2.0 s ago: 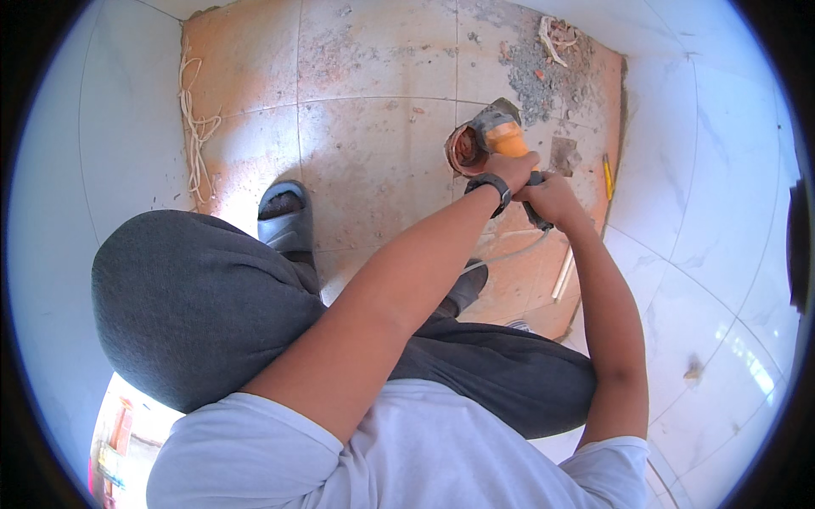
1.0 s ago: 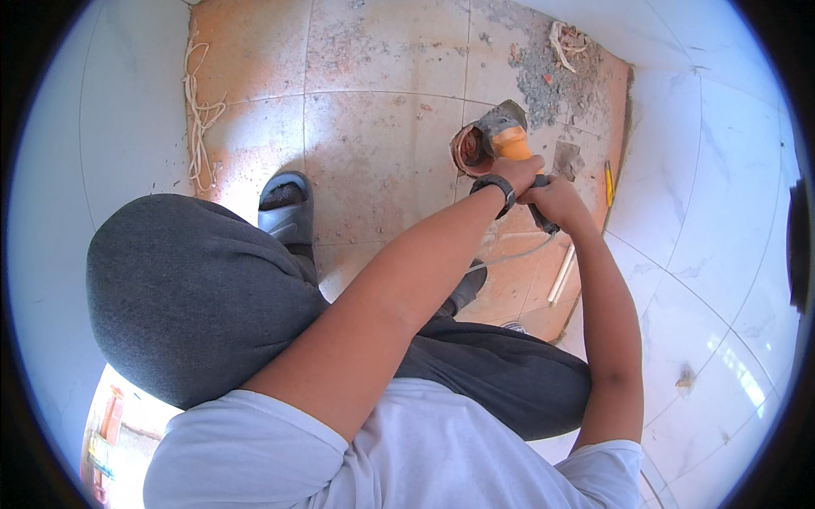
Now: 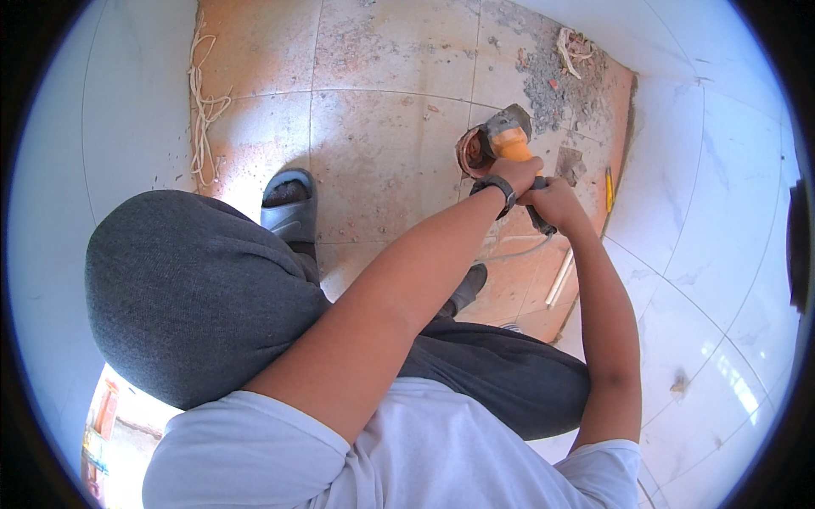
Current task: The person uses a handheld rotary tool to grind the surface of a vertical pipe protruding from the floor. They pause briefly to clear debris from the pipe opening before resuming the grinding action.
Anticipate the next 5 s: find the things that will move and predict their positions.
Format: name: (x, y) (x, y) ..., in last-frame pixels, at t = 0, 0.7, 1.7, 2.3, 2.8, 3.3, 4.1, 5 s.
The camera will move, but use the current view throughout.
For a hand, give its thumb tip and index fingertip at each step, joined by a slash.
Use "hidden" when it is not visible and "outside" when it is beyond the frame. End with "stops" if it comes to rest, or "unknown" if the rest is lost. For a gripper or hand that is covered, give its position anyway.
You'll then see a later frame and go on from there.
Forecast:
orange angle grinder: (512, 146) (514, 148) (517, 149) (516, 156) (514, 156) (512, 157) (520, 151) (565, 167)
left hand: (540, 161)/(526, 176) (542, 162)/(530, 176) (542, 167)/(523, 179) (539, 173)/(521, 181) (540, 173)/(520, 183) (537, 174)/(517, 183) (545, 168)/(530, 181) (573, 194)/(551, 184)
right hand: (520, 199)/(532, 203) (524, 200)/(536, 203) (520, 203)/(530, 205) (519, 210)/(531, 210) (519, 211)/(533, 210) (518, 210)/(531, 210) (526, 206)/(540, 210) (538, 220)/(550, 223)

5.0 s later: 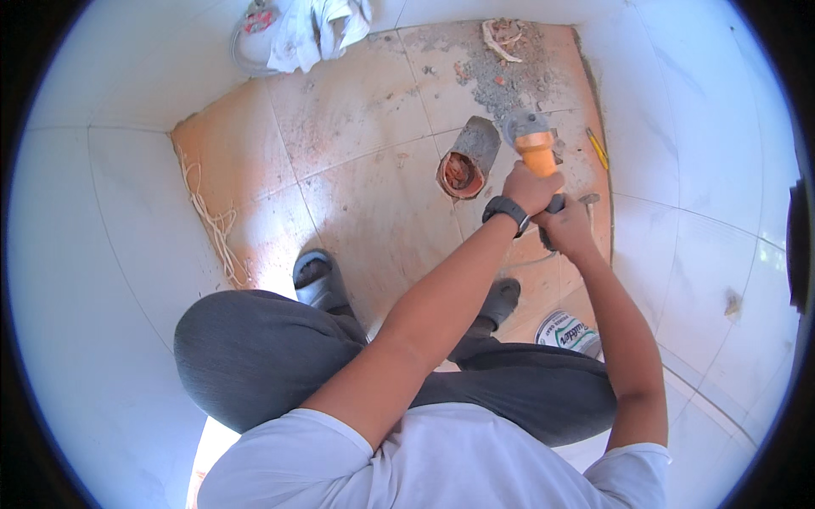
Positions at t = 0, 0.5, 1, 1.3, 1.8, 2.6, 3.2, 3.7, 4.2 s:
orange angle grinder: (537, 154) (482, 142) (459, 169) (453, 170) (447, 174) stops
left hand: (555, 175)/(534, 173) (497, 170)/(483, 161) (471, 197)/(453, 179) (464, 197)/(445, 183) (454, 196)/(440, 180) (451, 199)/(435, 182) (449, 198)/(435, 181) (450, 200)/(437, 184) (450, 200)/(432, 177)
right hand: (530, 215)/(544, 211) (455, 192)/(473, 191) (428, 205)/(434, 206) (422, 203)/(426, 208) (422, 208)/(425, 211) (421, 212)/(417, 214) stops

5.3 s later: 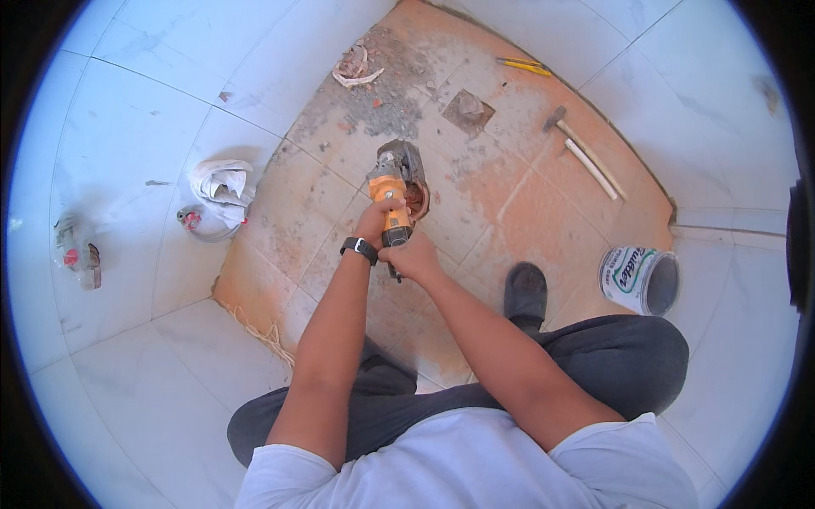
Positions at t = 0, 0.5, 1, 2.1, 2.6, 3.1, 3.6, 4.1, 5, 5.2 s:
right hand: (381, 256)/(398, 249) (393, 252)/(412, 250) stops

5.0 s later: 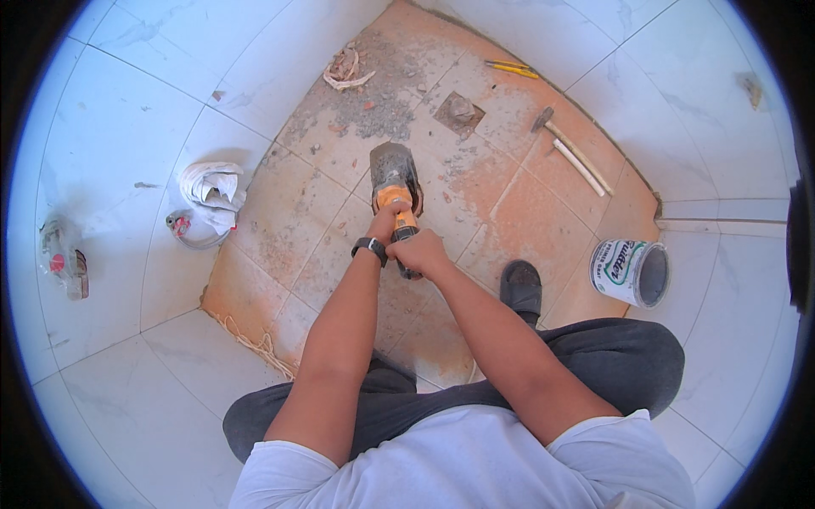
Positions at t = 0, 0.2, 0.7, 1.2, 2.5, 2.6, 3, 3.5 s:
orange angle grinder: (393, 199) (394, 198) (372, 187) (374, 187) (388, 209) stops
left hand: (407, 202)/(408, 209) (406, 202)/(408, 208) (380, 186)/(385, 191) (398, 192)/(382, 189) (406, 223)/(388, 223) stops
right hand: (390, 255)/(407, 250) (390, 253)/(405, 250) (372, 246)/(392, 235) (376, 247)/(402, 234) (376, 256)/(377, 261) stops

